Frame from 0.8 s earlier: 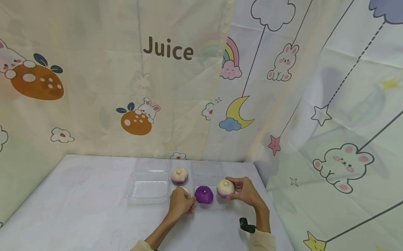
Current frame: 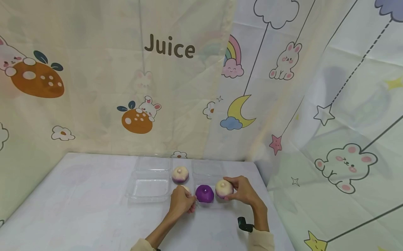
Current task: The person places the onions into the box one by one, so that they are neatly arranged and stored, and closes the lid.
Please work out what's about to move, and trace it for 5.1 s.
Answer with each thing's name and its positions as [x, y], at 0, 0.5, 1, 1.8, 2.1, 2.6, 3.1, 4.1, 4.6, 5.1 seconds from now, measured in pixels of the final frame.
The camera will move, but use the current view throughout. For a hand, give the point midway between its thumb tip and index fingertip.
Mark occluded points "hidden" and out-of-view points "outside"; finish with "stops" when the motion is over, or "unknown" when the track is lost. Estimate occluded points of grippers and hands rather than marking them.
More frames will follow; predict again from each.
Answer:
right hand: [225, 190] [224, 191] [223, 193] [222, 195] [221, 194] [222, 194] [221, 193] [222, 194] [224, 186] [229, 173]

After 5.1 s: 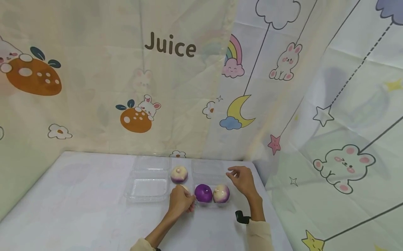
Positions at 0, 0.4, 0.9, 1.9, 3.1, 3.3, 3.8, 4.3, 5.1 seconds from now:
right hand: [228, 173] [231, 170] [231, 171] [229, 168] [235, 167] [235, 168] [235, 171] [235, 176] [234, 179]

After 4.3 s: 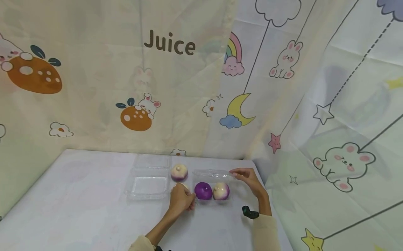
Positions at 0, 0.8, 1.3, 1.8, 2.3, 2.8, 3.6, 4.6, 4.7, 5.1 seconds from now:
right hand: [234, 174] [234, 178] [233, 179] [232, 181] stops

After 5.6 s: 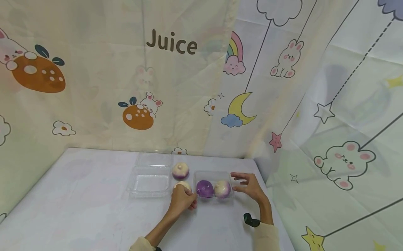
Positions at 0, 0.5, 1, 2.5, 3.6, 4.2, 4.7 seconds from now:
cream and purple onion: [222, 189] [222, 189] [222, 189] [222, 189] [223, 183] stops
dark purple onion: [205, 189] [205, 189] [205, 189] [205, 189] [206, 182] stops
left hand: [197, 199] [197, 198] [197, 198] [198, 197] [199, 190] stops
right hand: [234, 182] [235, 192] [235, 200] [234, 199] [233, 193] stops

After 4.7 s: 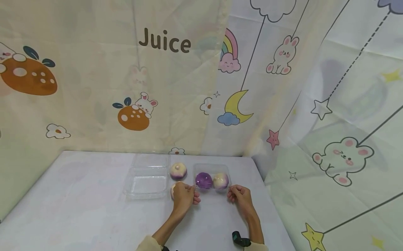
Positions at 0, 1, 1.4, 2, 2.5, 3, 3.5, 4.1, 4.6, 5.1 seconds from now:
left hand: [197, 190] [169, 179] [146, 175] [124, 175] [122, 184] [123, 188] stops
right hand: [231, 190] [232, 189] [234, 189] [240, 185] [240, 180] [237, 176] [227, 176] [213, 177] [201, 179] [194, 182]

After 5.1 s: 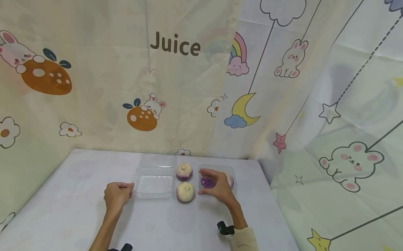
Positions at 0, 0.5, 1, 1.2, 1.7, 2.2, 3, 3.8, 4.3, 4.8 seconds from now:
right hand: [201, 183] [197, 184] [191, 186] [190, 187] [188, 189] [186, 190] [184, 196] [186, 198] [184, 196] [184, 191]

